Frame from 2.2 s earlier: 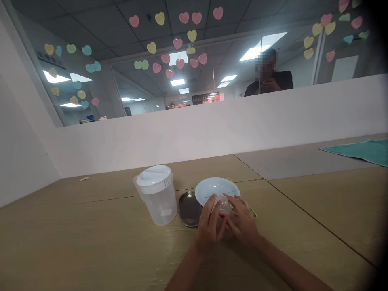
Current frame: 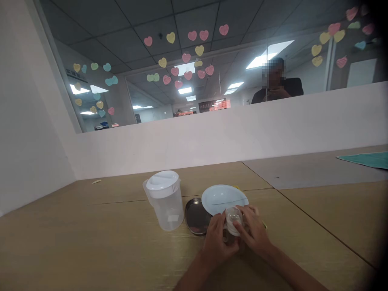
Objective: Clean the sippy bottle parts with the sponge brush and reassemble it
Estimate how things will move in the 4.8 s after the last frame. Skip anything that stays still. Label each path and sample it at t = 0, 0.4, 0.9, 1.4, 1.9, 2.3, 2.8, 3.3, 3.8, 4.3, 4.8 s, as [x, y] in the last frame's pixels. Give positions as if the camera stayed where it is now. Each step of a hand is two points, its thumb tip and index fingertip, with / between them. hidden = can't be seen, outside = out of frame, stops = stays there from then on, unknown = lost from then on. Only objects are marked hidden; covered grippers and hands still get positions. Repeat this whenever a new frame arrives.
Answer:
clear dome cap: [234, 218] [244, 214] [242, 203] [235, 204] [228, 205] [222, 205] stops
white screw collar ring: [234, 224] [236, 224] [232, 221] [227, 219] [227, 219] [230, 217] [231, 217] [230, 218] [237, 208] [245, 191] [241, 196]
clear silicone nipple: hidden [237, 220] [232, 217] [227, 215] [227, 215] [230, 213] [231, 213] [230, 214] [243, 209] [252, 194] [246, 198]
left hand: [237, 240]/[227, 211] [237, 242]/[231, 212] [235, 237]/[228, 212] [231, 235]/[219, 208] [236, 239]/[223, 212] [238, 236]/[229, 217] [235, 234]/[229, 215] [231, 237]/[230, 217] [234, 237]/[229, 215] [228, 222]/[224, 205] [236, 197]/[239, 200]
right hand: [237, 222]/[234, 211] [249, 221]/[244, 207] [242, 206]/[241, 195] [238, 211]/[230, 203] [234, 217]/[229, 207] [232, 220]/[229, 198] [240, 210]/[233, 196] [237, 217]/[232, 198] [239, 211]/[234, 200] [247, 194]/[248, 184] [240, 196]/[242, 190]

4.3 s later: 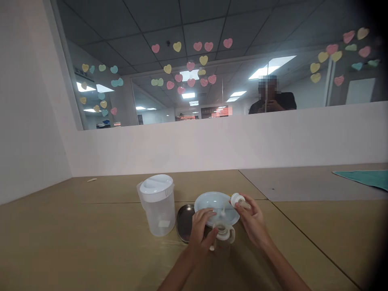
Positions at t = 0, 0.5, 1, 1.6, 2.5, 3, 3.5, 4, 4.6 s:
white screw collar ring: [237, 200] [234, 205] [235, 205] [232, 212] [210, 216] stops
clear silicone nipple: [244, 205] [238, 207] [242, 206] [237, 213] [234, 216] hidden hidden hidden hidden
translucent pitcher with white lid: [158, 205] [158, 205] [158, 205] [158, 205] [158, 205] [158, 205] [161, 205] [165, 198] [179, 195]
left hand: [218, 231]/[216, 213] [228, 206]/[232, 209] [218, 215]/[222, 218] [240, 221]/[239, 205] [212, 217]/[209, 211] [167, 173]/[167, 169] [143, 182]/[145, 178] [168, 177]/[165, 169] [184, 179]/[184, 169]
right hand: [239, 203]/[242, 194] [232, 205]/[235, 199] [235, 205]/[238, 199] [235, 212]/[232, 208] [230, 215]/[232, 212] [226, 228]/[224, 226] [226, 230]/[220, 225] [226, 228]/[220, 224] [226, 225]/[220, 224]

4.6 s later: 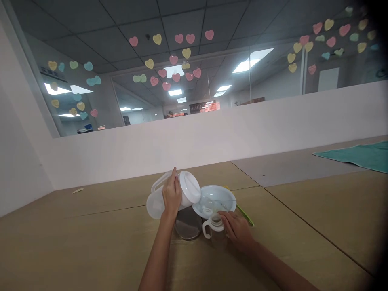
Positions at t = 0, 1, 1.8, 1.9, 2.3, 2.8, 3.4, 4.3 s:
translucent pitcher with white lid: [173, 196] [180, 195] [183, 201] [183, 200] [168, 201] [156, 207] stops
left hand: [176, 178]/[175, 168] [180, 176]/[170, 163] [187, 179]/[179, 165] [184, 178]/[177, 165] [149, 177]/[143, 173] [134, 186]/[127, 185] [119, 186]/[104, 174] [220, 209]/[220, 208]
right hand: [223, 218]/[217, 217] [224, 218]/[218, 217] [223, 218]/[217, 216] [223, 218]/[217, 216] [223, 219]/[217, 216] [224, 219]/[217, 216] [247, 200]/[246, 194] [242, 213]/[235, 206]

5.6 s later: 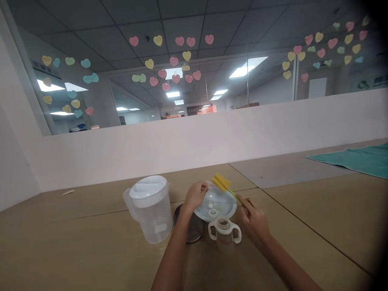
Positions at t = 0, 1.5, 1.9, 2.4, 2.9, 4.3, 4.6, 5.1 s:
clear dome cap: [219, 208] [219, 208] [211, 202] [200, 194] [218, 193] [194, 217] stops
straw with white weight: [210, 198] hidden [186, 223] stops
yellow sponge brush with green handle: [230, 192] [231, 198] [227, 194] [226, 197] [232, 200] [230, 197] stops
right hand: [244, 205]/[237, 195] [246, 207]/[239, 200] [245, 207]/[236, 197] [244, 208]/[236, 201] [249, 211]/[243, 204] [246, 207]/[239, 201] stops

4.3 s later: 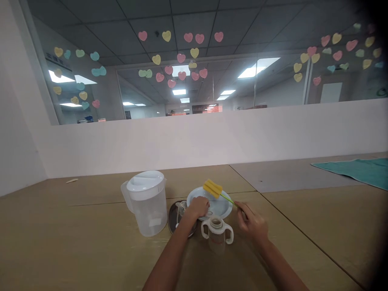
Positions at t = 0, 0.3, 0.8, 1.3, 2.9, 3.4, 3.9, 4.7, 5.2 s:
white screw collar ring: [209, 214] [209, 214] [209, 214] [209, 214] [209, 214] [212, 207] [212, 198] [185, 221] [186, 223]
clear silicone nipple: hidden hidden [206, 199] [205, 195] [186, 224] [186, 224] [186, 224] hidden hidden
left hand: [208, 206]/[210, 208] [209, 209]/[212, 209] [209, 204]/[210, 200] [202, 196]/[208, 197] [187, 221]/[186, 216] [209, 212]/[211, 208] [210, 201]/[210, 199] [189, 225]/[187, 220] unknown

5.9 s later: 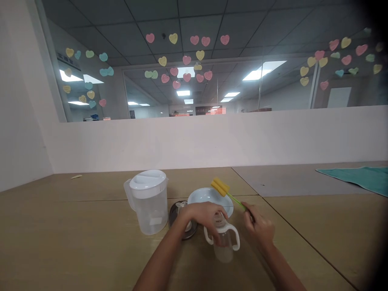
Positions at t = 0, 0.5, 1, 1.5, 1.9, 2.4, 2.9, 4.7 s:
clear sippy bottle with white handles: [222, 239] [204, 192] [199, 191] [203, 197] [203, 195] [204, 192] [233, 233] [219, 232]
yellow sponge brush with green handle: [232, 196] [235, 193] [227, 205] [225, 206] [226, 204] [239, 208] [238, 210] [237, 223]
thin wire straw brush: [212, 206] [212, 206] [212, 206] [212, 206] [212, 206] [212, 206] [212, 206] [202, 193]
left hand: [219, 240]/[227, 219] [213, 196]/[209, 181] [203, 193]/[212, 189] [211, 198]/[217, 196] [210, 195]/[217, 193] [215, 194]/[207, 174] [243, 242]/[241, 208] unknown
right hand: [249, 210]/[243, 203] [248, 209]/[245, 202] [239, 213]/[237, 209] [236, 213]/[233, 208] [241, 212]/[239, 208] [249, 212]/[250, 220] [239, 228]/[242, 227] [206, 186]/[206, 192]

